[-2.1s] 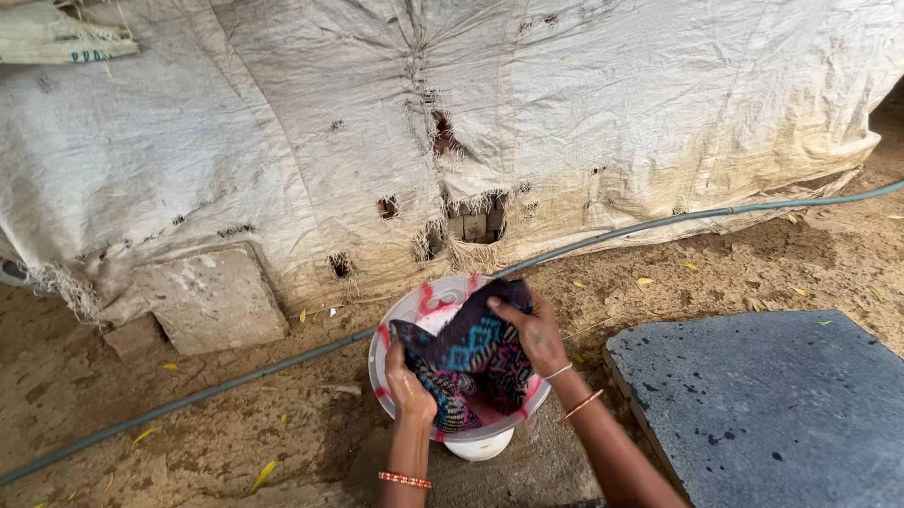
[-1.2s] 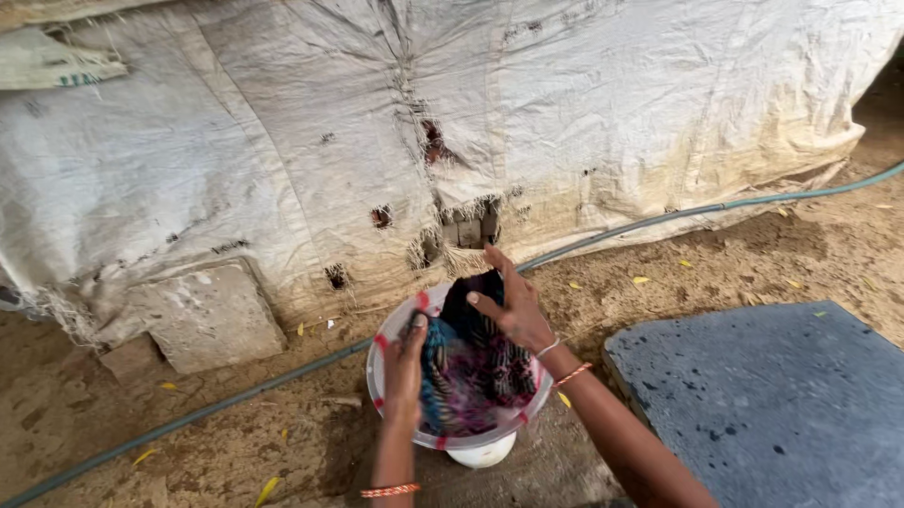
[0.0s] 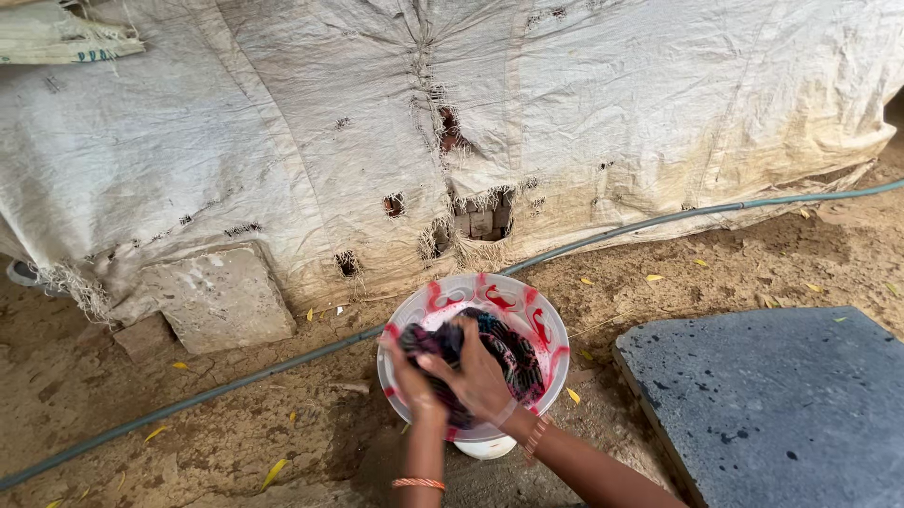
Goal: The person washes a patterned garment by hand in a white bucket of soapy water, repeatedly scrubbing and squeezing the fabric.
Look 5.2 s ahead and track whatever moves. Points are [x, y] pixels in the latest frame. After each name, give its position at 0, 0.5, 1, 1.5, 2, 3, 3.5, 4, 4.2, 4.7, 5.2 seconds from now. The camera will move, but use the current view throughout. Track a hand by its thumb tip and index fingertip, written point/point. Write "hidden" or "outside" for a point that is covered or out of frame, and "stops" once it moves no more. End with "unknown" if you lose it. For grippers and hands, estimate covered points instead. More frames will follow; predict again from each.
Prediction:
dark patterned garment with blue and pink designs: [466, 356] [470, 364] [480, 353] [468, 347] [473, 329] [467, 358] [469, 356] [482, 373] [486, 365] [470, 360] [468, 361]
left hand: [379, 343]/[414, 332] [428, 349]/[436, 342] [415, 345]/[447, 333] [436, 314]/[427, 299] [421, 333]/[410, 328] [418, 334]/[431, 319] [425, 321]/[414, 330] [427, 331]/[446, 323] [472, 362]/[474, 349] [432, 346]/[454, 337] [441, 337]/[451, 327]
right hand: [424, 358]/[453, 324] [448, 311]/[460, 297] [455, 339]/[462, 332] [475, 300]/[465, 252] [490, 258]/[493, 237] [448, 325]/[461, 312] [481, 308]/[499, 276] [449, 329]/[448, 302] [480, 297]/[484, 292] [439, 344]/[454, 328] [447, 308]/[461, 297]

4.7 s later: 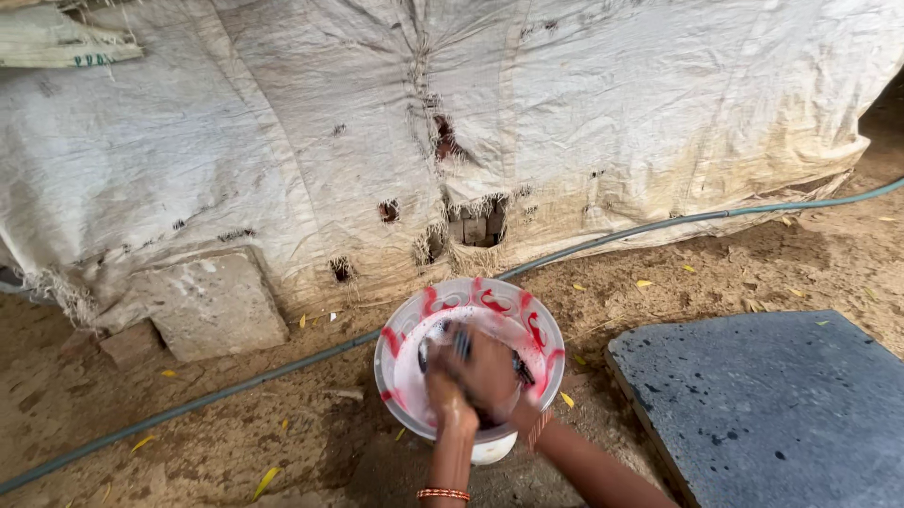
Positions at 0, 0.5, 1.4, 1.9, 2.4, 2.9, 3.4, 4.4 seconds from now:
dark patterned garment with blue and pink designs: [469, 364] [467, 365] [486, 384] [477, 344] [456, 374] [467, 347] [483, 349] [483, 360]
left hand: [431, 351]/[452, 343] [440, 342]/[449, 333] [471, 331]/[474, 339] [421, 339]/[425, 327] [400, 342]/[430, 333] [386, 312]/[377, 305] [452, 399]/[452, 358] [440, 337]/[443, 327]
right hand: [439, 347]/[453, 332] [447, 312]/[461, 301] [480, 364]/[493, 352] [518, 266]/[516, 271] [427, 334]/[440, 334] [498, 291]/[513, 265] [506, 400]/[486, 360] [514, 317]/[500, 302]

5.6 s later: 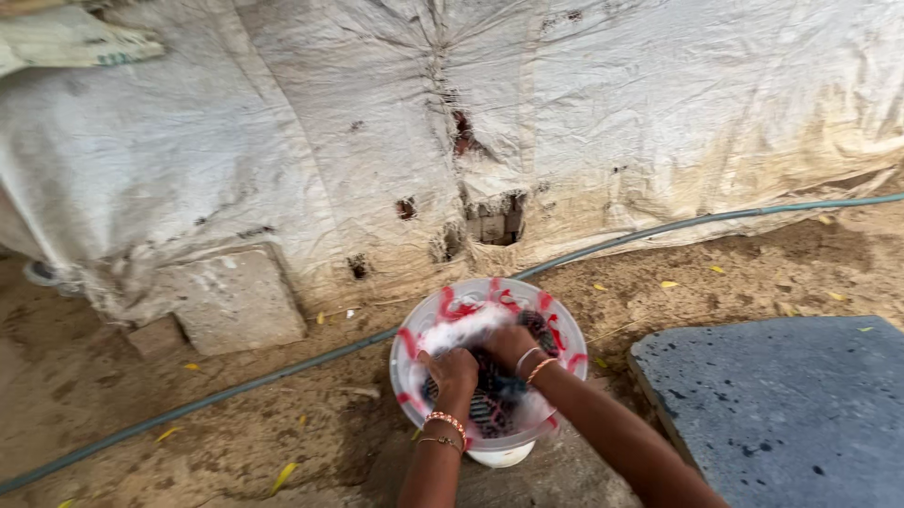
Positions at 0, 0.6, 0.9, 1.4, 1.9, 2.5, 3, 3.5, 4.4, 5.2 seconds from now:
dark patterned garment with blue and pink designs: [492, 381] [476, 344] [473, 365] [482, 368] [482, 385] [496, 385] [504, 384] [499, 394] [466, 393] [470, 399]
left hand: [463, 360]/[465, 368] [425, 320]/[427, 325] [421, 330]/[419, 326] [437, 339]/[449, 330] [443, 344]/[460, 348] [466, 348]/[474, 371] [471, 355]/[481, 375] [464, 351]/[478, 368] [510, 368]/[515, 372] [512, 375]/[517, 389]
right hand: [490, 344]/[485, 337] [515, 295]/[512, 290] [474, 305]/[479, 294] [460, 308]/[472, 300] [473, 359]/[484, 351] [497, 341]/[498, 335] [503, 342]/[507, 337] [490, 360]/[491, 355] [517, 331]/[514, 328] [512, 331]/[510, 326]

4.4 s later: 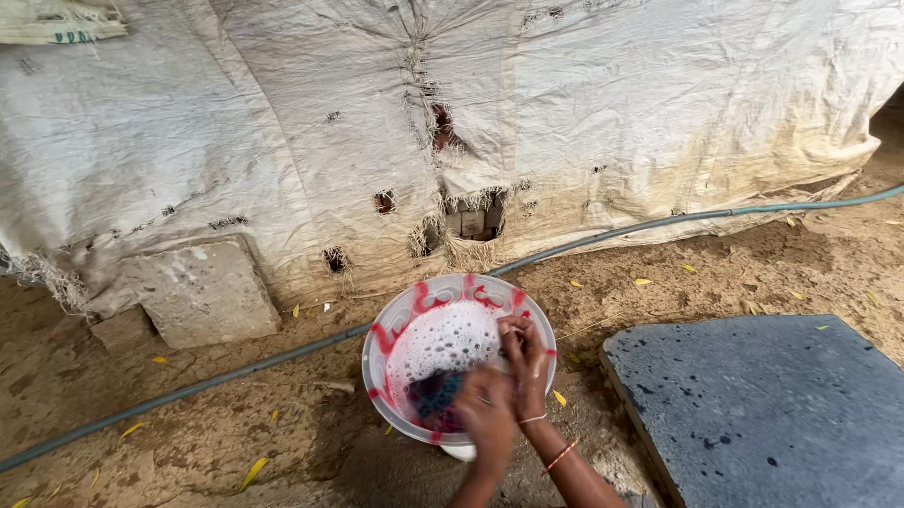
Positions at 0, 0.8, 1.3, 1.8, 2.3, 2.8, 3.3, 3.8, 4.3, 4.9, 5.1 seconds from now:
dark patterned garment with blue and pink designs: [452, 395] [456, 402] [470, 391] [488, 386] [494, 380] [460, 397] [474, 387] [488, 385] [459, 398] [470, 399] [494, 376]
left hand: [496, 371]/[501, 375] [499, 378]/[503, 392] [473, 373]/[480, 385] [402, 360]/[416, 355] [436, 352]/[445, 349] [499, 374]/[502, 395] [444, 353]/[452, 370] [431, 343]/[442, 359] [479, 361]/[485, 383] [505, 370]/[517, 383] [442, 338]/[452, 356]
right hand: [504, 334]/[501, 330] [499, 334]/[497, 329] [495, 340]/[492, 337] [437, 385]/[434, 379] [469, 371]/[465, 366] [502, 327]/[499, 321] [478, 349]/[474, 340] [440, 401]/[436, 391] [498, 347]/[494, 342] [535, 315]/[524, 310] [544, 299]/[533, 293]

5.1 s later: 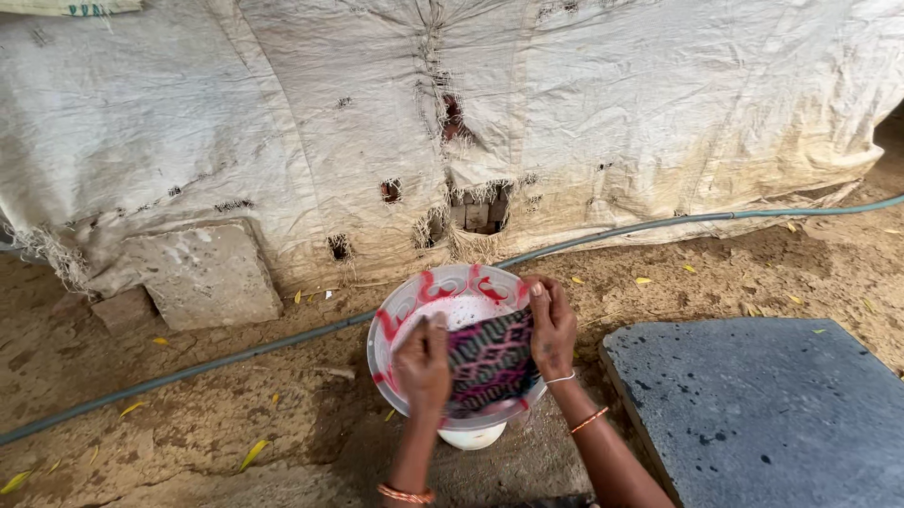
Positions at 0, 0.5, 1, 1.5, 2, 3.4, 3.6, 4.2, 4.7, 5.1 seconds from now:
dark patterned garment with blue and pink designs: [487, 361] [463, 360] [448, 333] [454, 364] [453, 369] [471, 360] [482, 352] [464, 340] [461, 355] [466, 362]
left hand: [436, 325]/[446, 343] [456, 331]/[444, 328] [446, 374]/[436, 356] [429, 341]/[418, 344] [416, 301]/[433, 325] [429, 314]/[439, 334] [479, 339]/[453, 320] [422, 294]/[416, 281] [453, 345]/[450, 317] [440, 355]/[436, 356]
right hand: [537, 286]/[525, 281] [481, 333]/[478, 316] [492, 372]/[479, 342] [481, 345]/[478, 327] [456, 337]/[456, 324] [472, 290]/[484, 295] [463, 302]/[489, 269] [497, 339]/[490, 293] [502, 366]/[475, 329] [492, 367]/[471, 332]

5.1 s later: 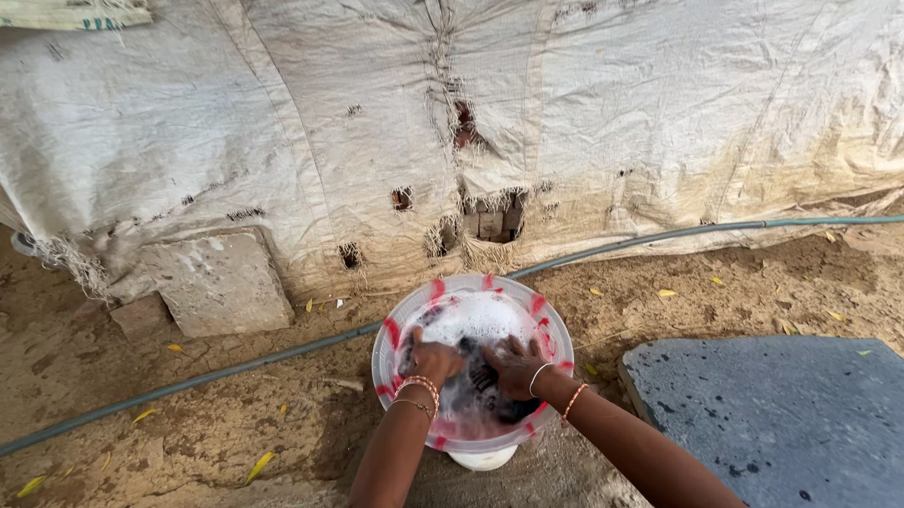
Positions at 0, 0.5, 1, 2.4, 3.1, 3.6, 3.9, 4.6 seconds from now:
dark patterned garment with blue and pink designs: [477, 374] [473, 378] [465, 305] [479, 370] [487, 376] [473, 388] [477, 372] [466, 379]
left hand: [452, 365]/[448, 366] [468, 378]/[456, 369] [420, 254]/[420, 241] [463, 412]/[450, 363] [459, 381]/[475, 356] [444, 399]/[450, 382] [445, 372]/[468, 337] [448, 396]/[448, 373]
right hand: [504, 382]/[484, 344] [496, 364]/[485, 324] [507, 237]/[487, 226] [510, 403]/[486, 369] [496, 377]/[476, 350] [495, 372]/[478, 350] [494, 384]/[482, 369] [500, 375]/[477, 364]

